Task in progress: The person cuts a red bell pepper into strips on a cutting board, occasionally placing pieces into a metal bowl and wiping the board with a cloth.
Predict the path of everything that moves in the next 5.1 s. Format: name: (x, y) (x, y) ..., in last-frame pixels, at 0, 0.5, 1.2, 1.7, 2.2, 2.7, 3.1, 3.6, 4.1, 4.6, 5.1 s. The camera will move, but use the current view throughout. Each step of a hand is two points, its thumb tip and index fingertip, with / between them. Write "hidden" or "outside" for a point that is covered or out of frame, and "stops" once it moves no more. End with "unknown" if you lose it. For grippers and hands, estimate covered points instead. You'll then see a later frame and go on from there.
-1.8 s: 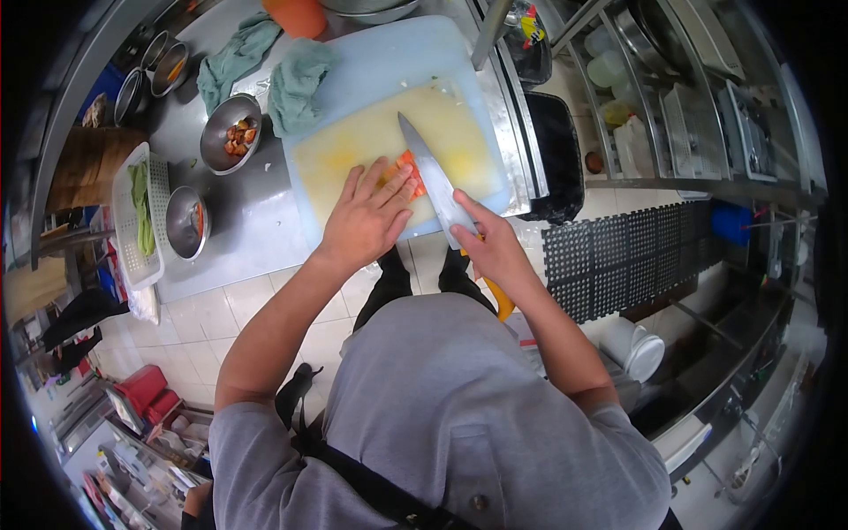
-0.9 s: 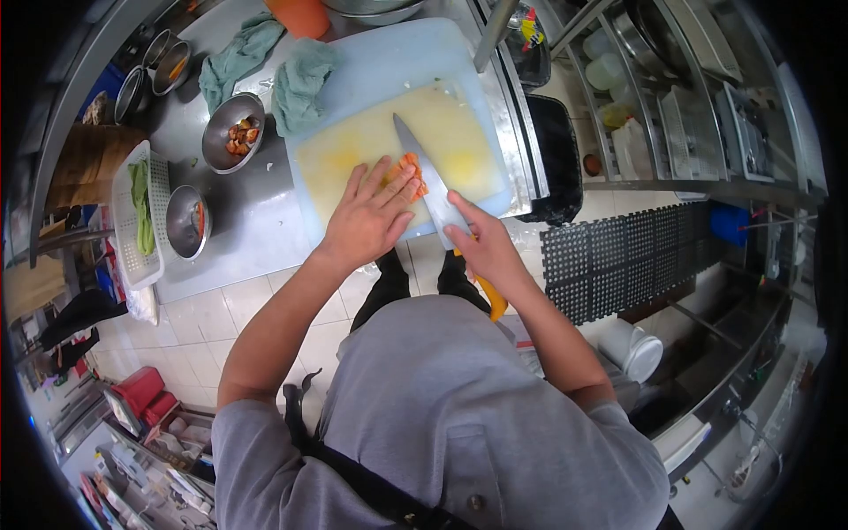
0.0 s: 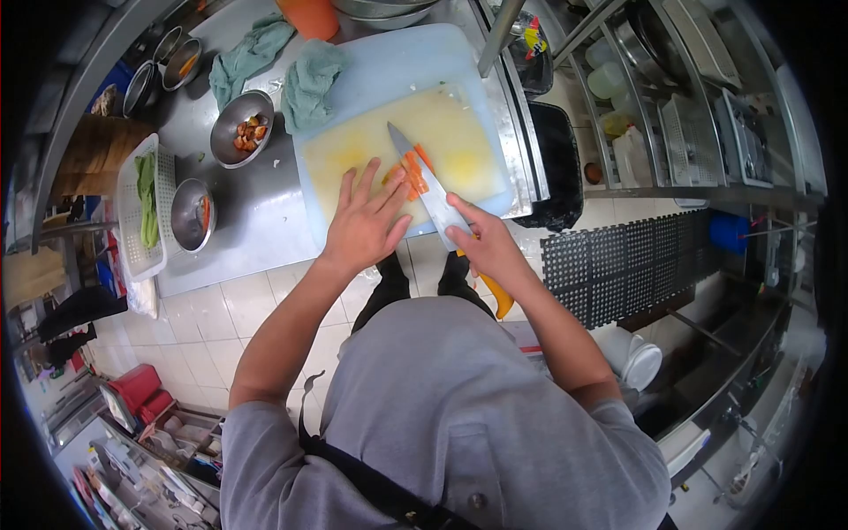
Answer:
chef's knife with yellow handle: (447, 221) (444, 219) (443, 224) (437, 219) (436, 223) (429, 218) (436, 227) (541, 202) (633, 226) (562, 224) (508, 226)
ragged pepper trimming: (411, 176) (410, 176) (408, 181) (404, 177) (404, 180) (399, 176) (403, 181) (525, 140) (602, 183) hidden hidden
left hand: (407, 218)/(407, 184) (405, 220)/(403, 187) (401, 222)/(396, 188) (403, 223)/(399, 189) (401, 222)/(394, 192) (401, 222)/(392, 192) (381, 208)/(379, 180) (494, 174)/(531, 152) (567, 173)/(599, 160) (427, 141)/(438, 132) (405, 178)/(398, 161)
right hand: (450, 231)/(449, 197) (444, 228)/(445, 194) (446, 235)/(446, 200) (438, 228)/(437, 194) (440, 232)/(438, 196) (434, 227)/(429, 195) (440, 240)/(436, 204) (540, 222)/(549, 183) (629, 234)/(649, 210) (564, 236)/(577, 200) (510, 238)/(518, 200)

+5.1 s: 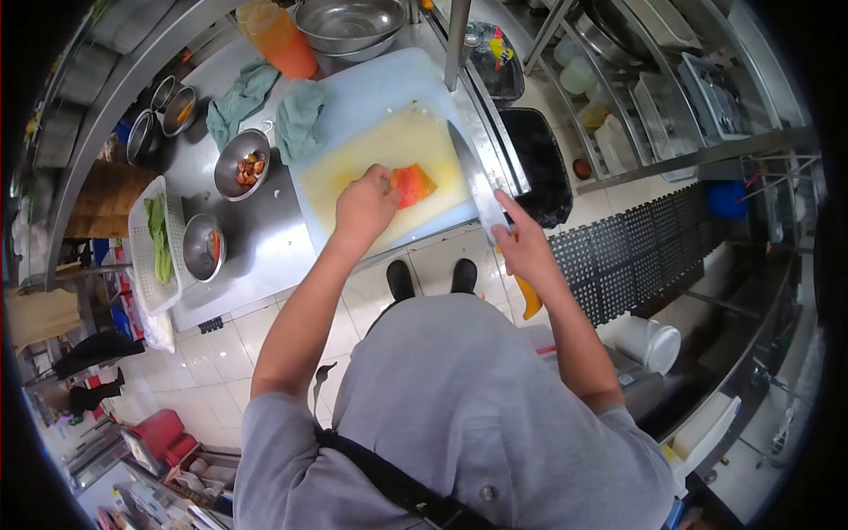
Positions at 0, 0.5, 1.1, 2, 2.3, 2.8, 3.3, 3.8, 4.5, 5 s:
chef's knife with yellow handle: (493, 221) (462, 247) (460, 246) (444, 230) (437, 220) (434, 222) (432, 225) (432, 231) (431, 237) (523, 210)
thin red pepper slice: hidden hidden hidden hidden hidden hidden (401, 191) (401, 190) (397, 193) (503, 149)
left hand: (392, 192)/(384, 178) (407, 196)/(397, 190) (399, 235)/(403, 204) (398, 233)/(400, 200) (398, 234)/(400, 200) (399, 233)/(397, 197) (399, 233)/(395, 197) (400, 235)/(396, 195) (372, 187)/(403, 161) (455, 150)/(497, 126)
right hand: (496, 231)/(499, 196) (472, 260)/(465, 227) (470, 263)/(464, 232) (454, 244)/(450, 216) (444, 234)/(442, 207) (442, 235)/(440, 207) (438, 236)/(437, 209) (436, 239)/(434, 212) (437, 244)/(430, 216) (527, 224)/(525, 190)

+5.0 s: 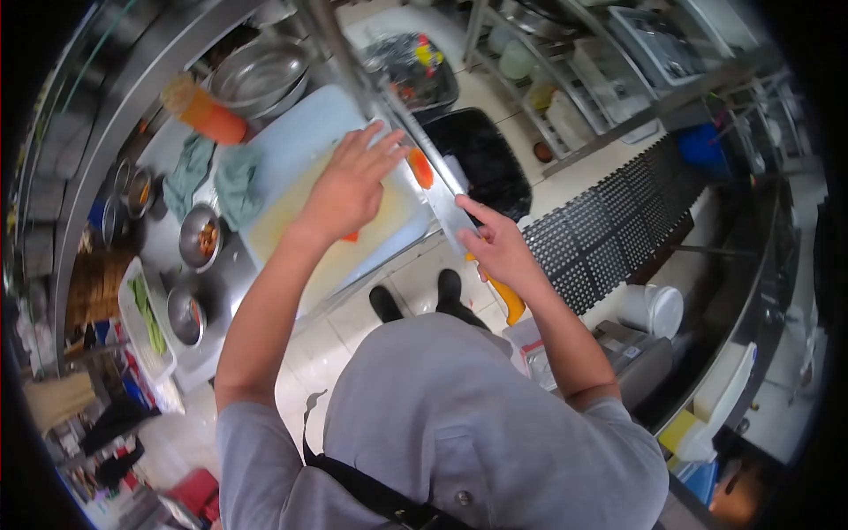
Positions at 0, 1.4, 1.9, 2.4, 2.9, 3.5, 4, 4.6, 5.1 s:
chef's knife with yellow handle: (454, 224) (428, 243) (402, 257) (399, 263) (403, 263) (391, 258) (385, 258) (376, 256) (378, 262)
red bell pepper piece: (350, 236) (340, 219) (346, 219) (341, 215) stops
left hand: (370, 184)/(403, 150) (331, 213)/(327, 188) (339, 251)/(341, 234) (342, 247)/(339, 234) (344, 261)/(337, 235) (345, 262)/(338, 234) (344, 262)/(329, 227) (346, 262)/(331, 228) (315, 226)/(335, 193)
right hand: (460, 238)/(454, 202) (436, 252)/(430, 220) (409, 267)/(398, 235) (408, 273)/(400, 246) (412, 274)/(401, 245) (398, 270)/(391, 241) (387, 264)/(383, 236) (380, 260)/(375, 232) (385, 271)/(376, 242)

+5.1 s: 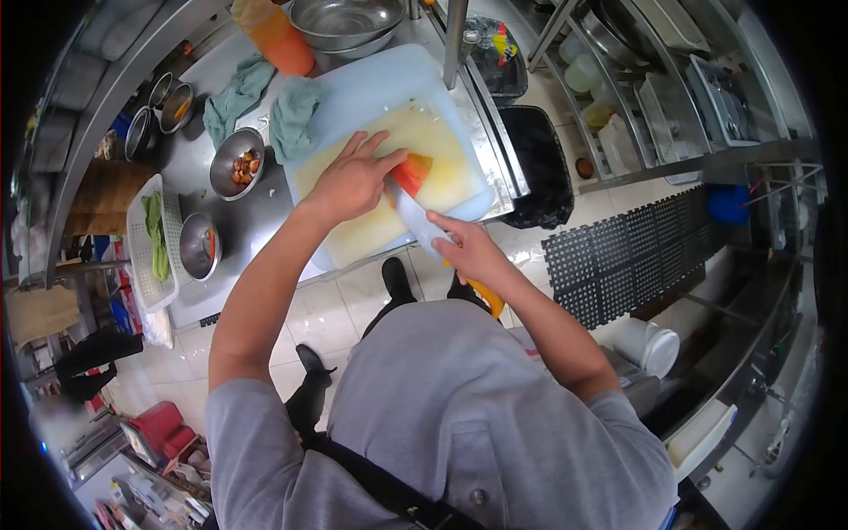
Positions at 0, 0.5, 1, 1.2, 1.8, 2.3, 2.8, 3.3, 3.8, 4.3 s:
chef's knife with yellow handle: (429, 233) (556, 212) (573, 223) (538, 215) (469, 240) (468, 245) (464, 236) (459, 225) (452, 215) (450, 220)
left hand: (373, 180)/(403, 152) (508, 164)/(548, 150) (419, 152)/(429, 137) (398, 163)/(398, 146) (409, 189)/(395, 175) (411, 204)/(413, 184) (415, 213)/(416, 187) stops
right hand: (436, 243)/(431, 212) (558, 225)/(566, 190) (575, 233)/(581, 204) (540, 226)/(546, 193) (473, 256)/(472, 222) (475, 259)/(475, 229) (472, 251)/(473, 225) (466, 239)/(465, 211) (456, 224)/(455, 198) (456, 229)/(455, 203)

